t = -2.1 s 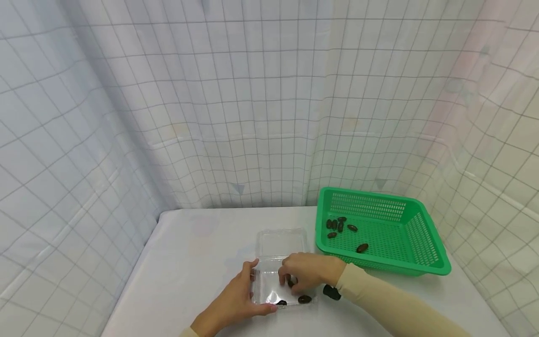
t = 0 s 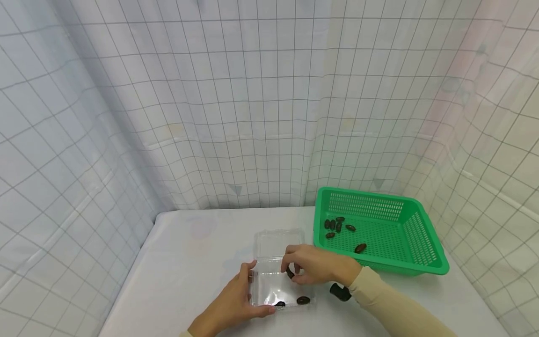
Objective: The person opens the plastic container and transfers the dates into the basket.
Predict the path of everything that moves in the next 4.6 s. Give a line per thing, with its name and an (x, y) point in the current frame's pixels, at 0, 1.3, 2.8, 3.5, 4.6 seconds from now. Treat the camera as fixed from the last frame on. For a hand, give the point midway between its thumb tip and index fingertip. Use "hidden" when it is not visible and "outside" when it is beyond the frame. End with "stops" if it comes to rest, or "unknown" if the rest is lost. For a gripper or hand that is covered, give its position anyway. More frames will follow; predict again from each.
dark brown date: (290, 272) (307, 247) (330, 222) (326, 231) (326, 231)
right hand: (280, 276) (297, 251) (319, 222) (319, 217) (297, 234)

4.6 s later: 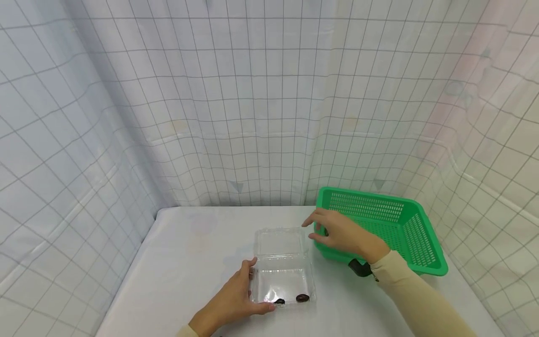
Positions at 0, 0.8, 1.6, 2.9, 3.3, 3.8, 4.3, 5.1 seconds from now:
dark brown date: (280, 301) (280, 301) (280, 301) (277, 293) (278, 284) (285, 271) (296, 253) (312, 234)
right hand: (298, 233) (271, 283) (272, 304) (271, 293) (269, 285) (276, 273) (287, 257) (303, 238)

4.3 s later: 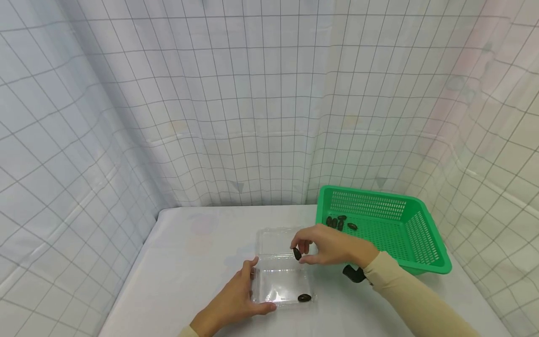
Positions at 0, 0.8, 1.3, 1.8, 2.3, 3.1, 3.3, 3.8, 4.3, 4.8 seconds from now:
dark brown date: (296, 253) (313, 233) (320, 224) (332, 217) hidden hidden hidden (368, 230) stops
right hand: (288, 256) (304, 237) (311, 225) (323, 218) (332, 215) (321, 220) (315, 224) (300, 242) (289, 271) (289, 293)

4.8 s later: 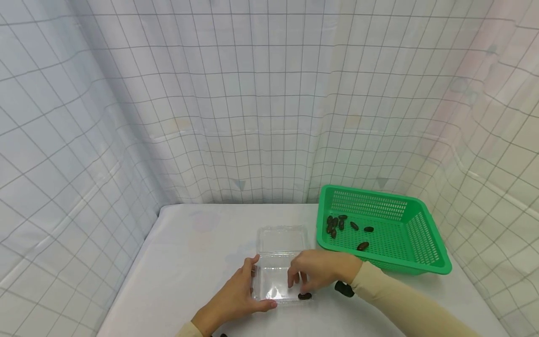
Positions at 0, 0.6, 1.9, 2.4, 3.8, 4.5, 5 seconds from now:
dark brown date: (305, 296) (299, 297) (294, 279) (296, 267) (318, 238) (331, 229) (337, 225)
right hand: (288, 289) (290, 298) (286, 279) (288, 270) (310, 241) (322, 227) (329, 226)

